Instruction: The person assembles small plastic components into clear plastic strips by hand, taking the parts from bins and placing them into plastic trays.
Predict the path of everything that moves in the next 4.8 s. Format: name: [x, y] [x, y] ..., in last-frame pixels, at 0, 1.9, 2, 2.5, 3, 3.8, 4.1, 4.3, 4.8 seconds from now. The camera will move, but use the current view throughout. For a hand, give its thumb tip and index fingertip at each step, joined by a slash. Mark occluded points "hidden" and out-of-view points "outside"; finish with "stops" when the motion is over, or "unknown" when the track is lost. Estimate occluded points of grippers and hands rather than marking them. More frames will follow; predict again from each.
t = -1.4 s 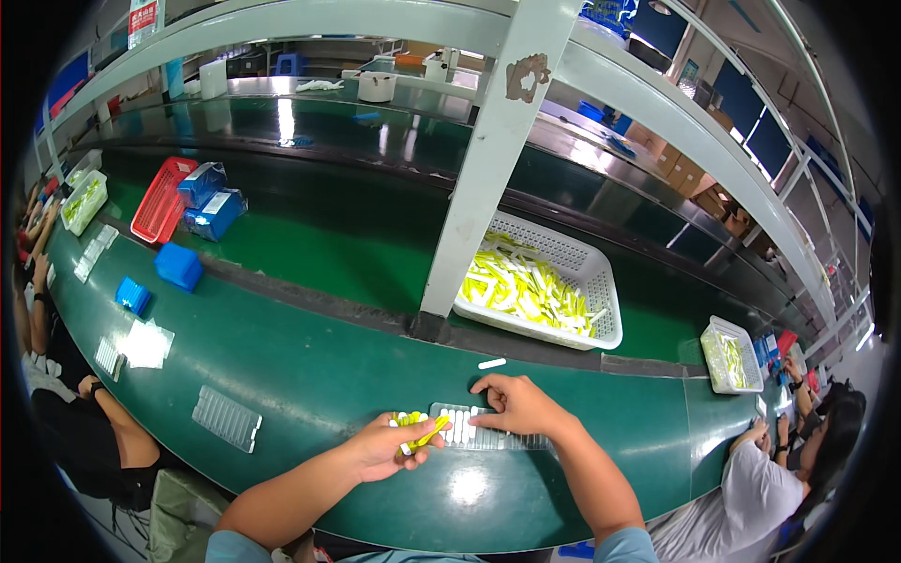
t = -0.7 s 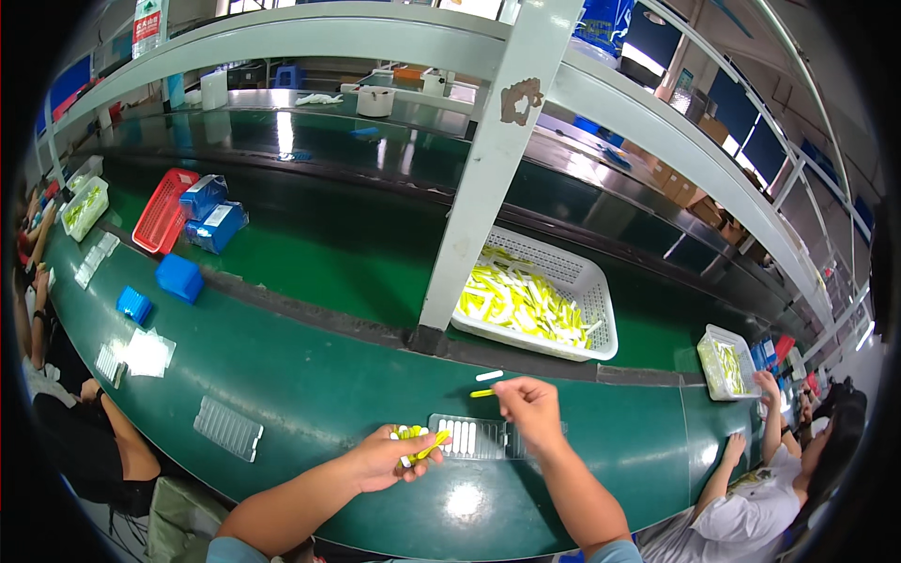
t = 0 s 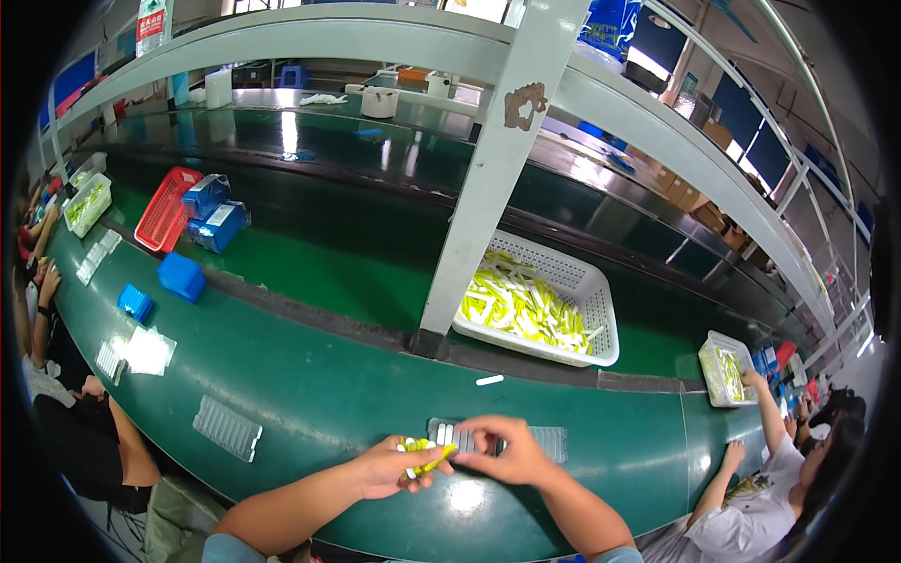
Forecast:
bunch of yellow-and-white plastic pieces: [425, 455] [430, 471] [432, 471] [439, 505] [431, 515] [451, 522] [461, 523] stops
yellow-and-white plastic piece: hidden hidden hidden hidden hidden [543, 439] [536, 441] [531, 443] [517, 443]
left hand: [438, 449]/[450, 455] [445, 468]/[458, 471] [449, 468]/[463, 471] [461, 503]/[470, 502] [448, 508]/[459, 507] [470, 520]/[477, 518] [481, 526]/[487, 525] stops
right hand: [463, 454]/[461, 431] [507, 430]/[511, 409] [510, 438]/[513, 422] [540, 428]/[538, 438] [503, 468]/[512, 455] [559, 431]/[555, 442] [541, 440]/[542, 439] [543, 441]/[543, 442] [520, 449]/[528, 422]

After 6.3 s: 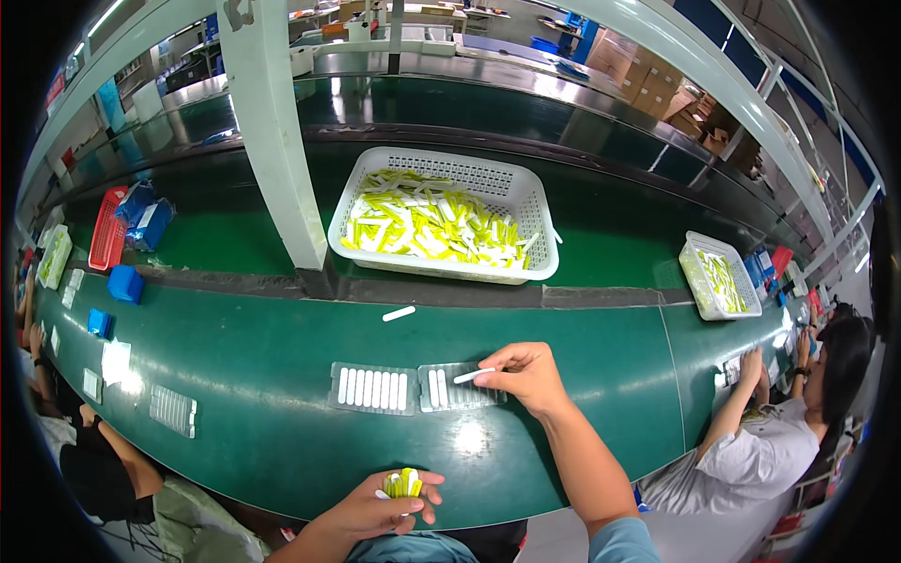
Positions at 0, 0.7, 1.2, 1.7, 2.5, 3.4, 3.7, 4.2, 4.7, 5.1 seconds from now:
bunch of yellow-and-white plastic pieces: [403, 484] [406, 483] [392, 478] [387, 475] [372, 465] [394, 484] [395, 479] [394, 474] [373, 471] [382, 472]
clear slotted plastic tray: [460, 386] [460, 386] [446, 409] [428, 428] stops
yellow-and-white plastic piece: [434, 388] [434, 388] [421, 410] [399, 432] stops
yellow-and-white plastic piece: [442, 388] [442, 388] [431, 408] [423, 417] [408, 431] stops
yellow-and-white plastic piece: [473, 374] [455, 388] [439, 408] [431, 416] [417, 430] stops
left hand: [419, 504]/[438, 480] [415, 497]/[442, 478] [410, 492]/[428, 467] [404, 486]/[419, 460] [390, 471]/[404, 456] [415, 497]/[432, 471] [412, 488]/[427, 453] [408, 475]/[415, 450] [388, 465]/[390, 452] [400, 471]/[399, 457]
right hand: [480, 368]/[483, 368] [456, 390]/[452, 372] [441, 425]/[438, 384] [413, 471]/[407, 453] [435, 449]/[438, 426] [420, 483]/[403, 467] [418, 480]/[408, 468] [417, 472]/[413, 465] [417, 464]/[416, 456] [420, 463]/[416, 456]

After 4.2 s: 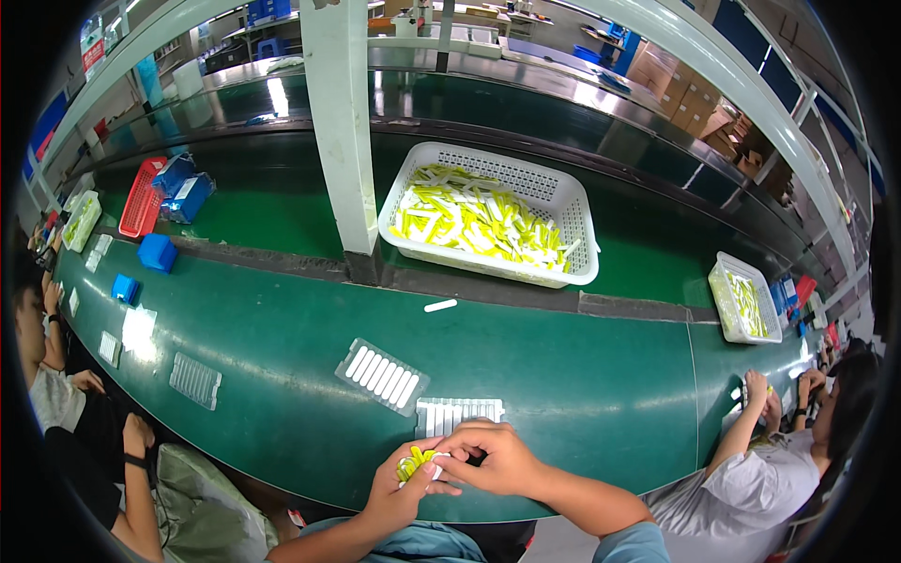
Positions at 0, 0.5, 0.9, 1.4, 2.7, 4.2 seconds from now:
bunch of yellow-and-white plastic pieces: [418, 463] [398, 458] [406, 460] [407, 462] [398, 450] [411, 455]
left hand: [432, 465]/[441, 441] [415, 453]/[417, 441] [425, 461]/[426, 447] [426, 463]/[427, 447] [415, 453]/[423, 441] [431, 463]/[444, 452]

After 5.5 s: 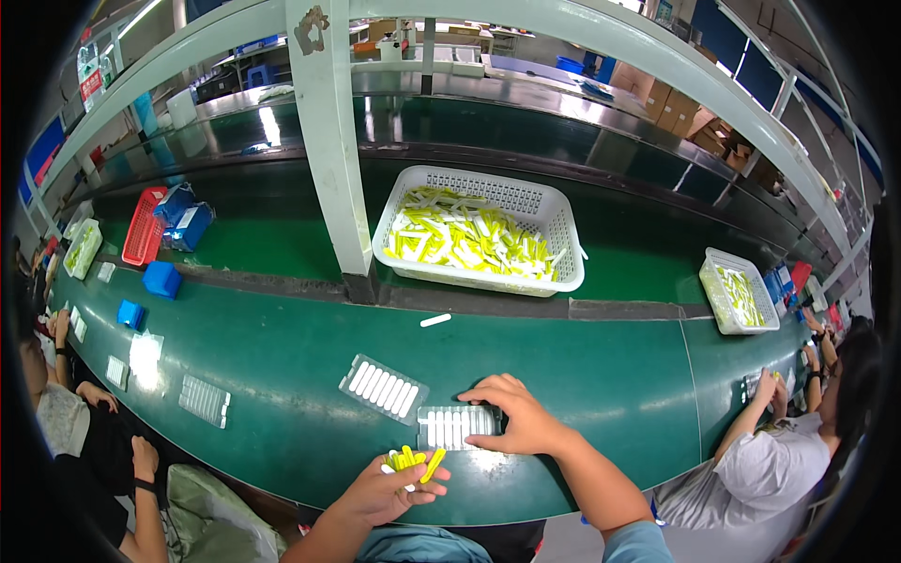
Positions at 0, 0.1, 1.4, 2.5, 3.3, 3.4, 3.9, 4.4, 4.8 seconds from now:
bunch of yellow-and-white plastic pieces: [410, 462] [409, 461] [414, 468] [407, 462] [417, 472] [417, 473] [423, 491] [406, 493] [396, 445]
yellow-and-white plastic piece: hidden hidden [501, 417] hidden [498, 407] [512, 401] [520, 409] [503, 390] [505, 416]
left hand: [419, 466]/[434, 454] [419, 466]/[434, 454] [429, 472]/[441, 461] [418, 467]/[432, 457] [430, 476]/[443, 471] [431, 477]/[444, 472] [441, 509]/[450, 505] [437, 511]/[439, 508] [425, 461]/[421, 445]
right hand: [471, 435]/[465, 400] [470, 433]/[469, 395] [499, 420]/[497, 417] [480, 423]/[477, 371] [501, 404]/[507, 405] [516, 394]/[517, 388] [520, 410]/[523, 397] [509, 409]/[522, 408] [504, 413]/[506, 407]

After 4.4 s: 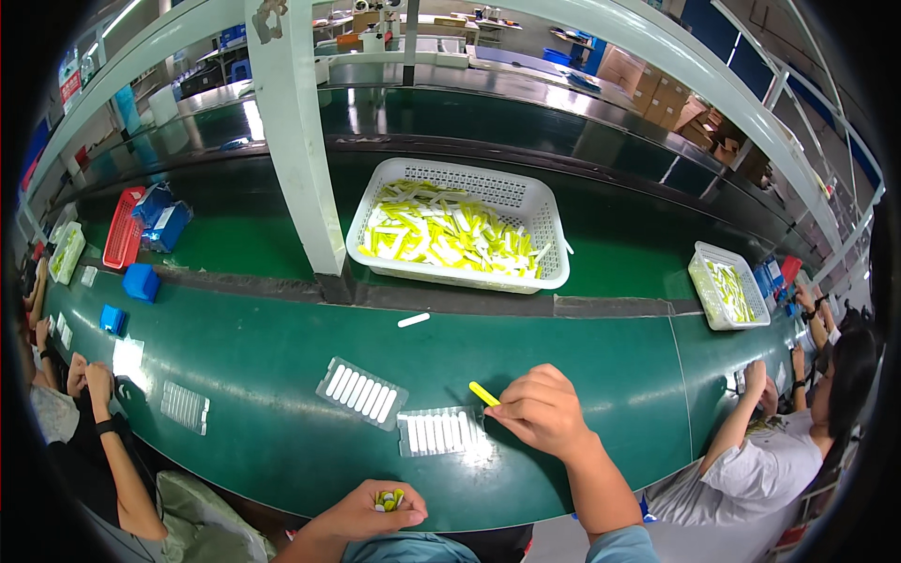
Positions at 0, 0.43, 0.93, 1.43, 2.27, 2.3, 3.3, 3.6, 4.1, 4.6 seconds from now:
bunch of yellow-and-white plastic pieces: [389, 500] [376, 451] [430, 438] [422, 433] [350, 396] [341, 391] [374, 421] [395, 389] [389, 365] [388, 372]
clear slotted plastic tray: [362, 393] [362, 393] [362, 393] [362, 393] [362, 393] [362, 393] [430, 459] [456, 442] [463, 416] [463, 418]
clear slotted plastic tray: [441, 431] [441, 431] [451, 431] [452, 431] [445, 430] [444, 429] [449, 450] [452, 460] stops
yellow-and-white plastic piece: [484, 394] [488, 418] [482, 427] hidden hidden hidden hidden hidden hidden hidden
left hand: [420, 517]/[422, 514] [406, 467]/[401, 450] [439, 467]/[437, 416] [431, 464]/[431, 411] [367, 428]/[372, 370] [355, 425]/[363, 366] [389, 472]/[418, 425] [419, 435]/[426, 408] [432, 382]/[418, 388] [430, 389]/[418, 391]
right hand: [490, 413]/[505, 412] [487, 416]/[489, 409] [472, 436]/[465, 398] [457, 442]/[456, 393] [465, 436]/[459, 400] [464, 436]/[459, 400] [450, 456]/[422, 441] [452, 468]/[431, 424] [473, 450]/[431, 408] [471, 453]/[432, 410]

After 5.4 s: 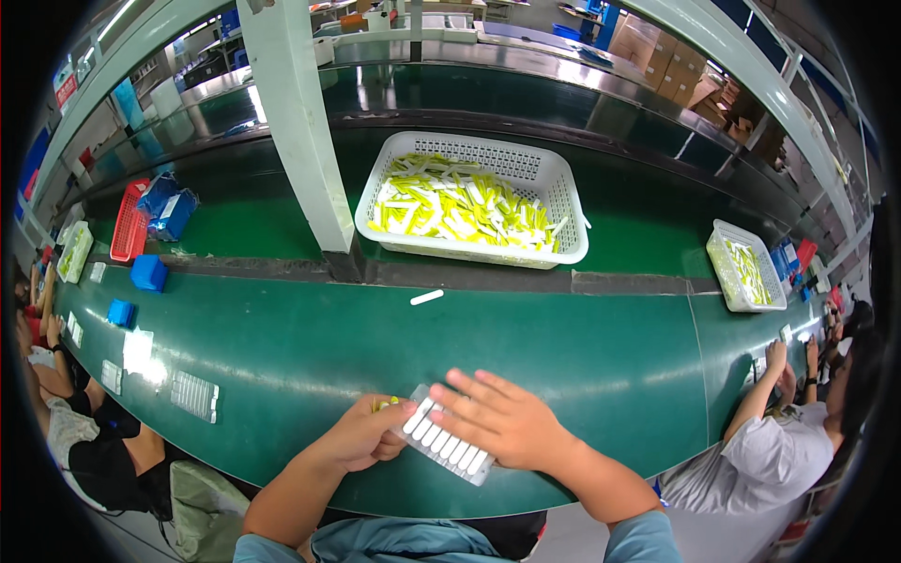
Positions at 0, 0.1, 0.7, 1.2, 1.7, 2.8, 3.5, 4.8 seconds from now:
bunch of yellow-and-white plastic pieces: [387, 404] [379, 404] [358, 402] [387, 414] [376, 404] [385, 422] [299, 373] [328, 397]
clear slotted plastic tray: [448, 436] [445, 438] [452, 423] [440, 445] [437, 406] [454, 426] [354, 373] [332, 371]
yellow-and-white plastic piece: hidden hidden hidden hidden hidden [487, 373] [505, 340] hidden
left hand: [406, 396]/[402, 422] [406, 400]/[400, 425] [396, 408]/[393, 414] [407, 411]/[409, 434] [405, 400]/[414, 415] [415, 422]/[414, 438] [322, 368]/[322, 384] [338, 396]/[352, 389]
right hand: [471, 431]/[439, 405] [465, 440]/[429, 417] [466, 441]/[427, 418] [476, 447]/[430, 422] [459, 445]/[459, 435] [507, 373]/[509, 342] [518, 351]/[525, 318] [357, 373]/[349, 354]

